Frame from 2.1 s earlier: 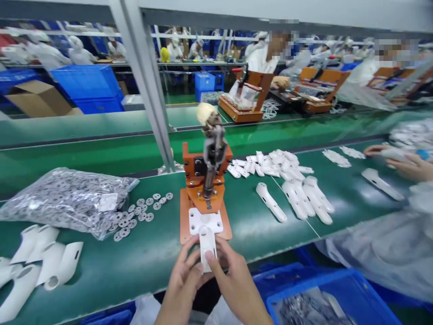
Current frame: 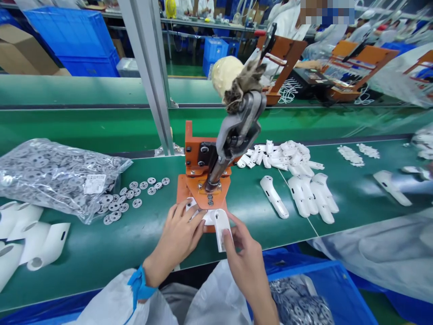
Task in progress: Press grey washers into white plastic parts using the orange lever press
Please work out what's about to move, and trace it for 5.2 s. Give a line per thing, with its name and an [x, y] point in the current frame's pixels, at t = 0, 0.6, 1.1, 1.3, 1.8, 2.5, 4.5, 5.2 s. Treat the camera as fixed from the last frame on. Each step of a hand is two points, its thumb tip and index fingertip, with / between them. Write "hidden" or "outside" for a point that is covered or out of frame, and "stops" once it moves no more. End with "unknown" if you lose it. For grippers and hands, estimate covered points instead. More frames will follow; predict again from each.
white plastic shell: [222, 228] [208, 220] [209, 220] [208, 219] [210, 222] [209, 216] [251, 214] [251, 214]
press lever with padded handle: [233, 81] [233, 81] [233, 81] [233, 81] hidden [238, 45] [230, 87] [230, 87]
grey round washer: hidden hidden hidden hidden hidden hidden [141, 237] [200, 211]
left hand: [201, 220]/[207, 209] [200, 238]/[199, 203] [206, 231]/[200, 203] [206, 232]/[199, 203] [205, 233]/[200, 203] [200, 224]/[202, 200] [131, 235]/[139, 234] [19, 255]/outside
right hand: [225, 227]/[222, 213] [210, 219]/[209, 209] [257, 189]/[242, 186] [312, 22]/[255, 58] unknown

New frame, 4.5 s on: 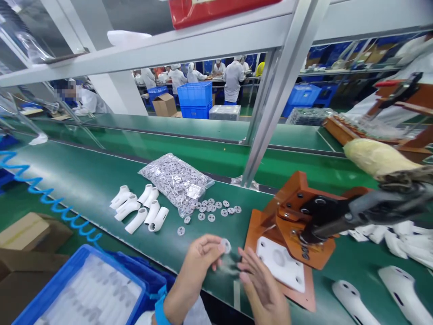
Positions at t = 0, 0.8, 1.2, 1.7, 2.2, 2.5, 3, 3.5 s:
grey round washer: [225, 246] [281, 255] stops
white plastic shell: [159, 218] [159, 218] [173, 224] [196, 233] [266, 274] [255, 276] [263, 284] [260, 287]
left hand: [223, 239]/[221, 242] [159, 214]/[149, 205] unknown
right hand: [241, 272]/[239, 251] [282, 257]/[285, 257] [286, 253]/[280, 255] [284, 252]/[281, 253] [293, 262]/[283, 259] [291, 258]/[278, 249] [287, 258]/[283, 252] [292, 260]/[284, 253]

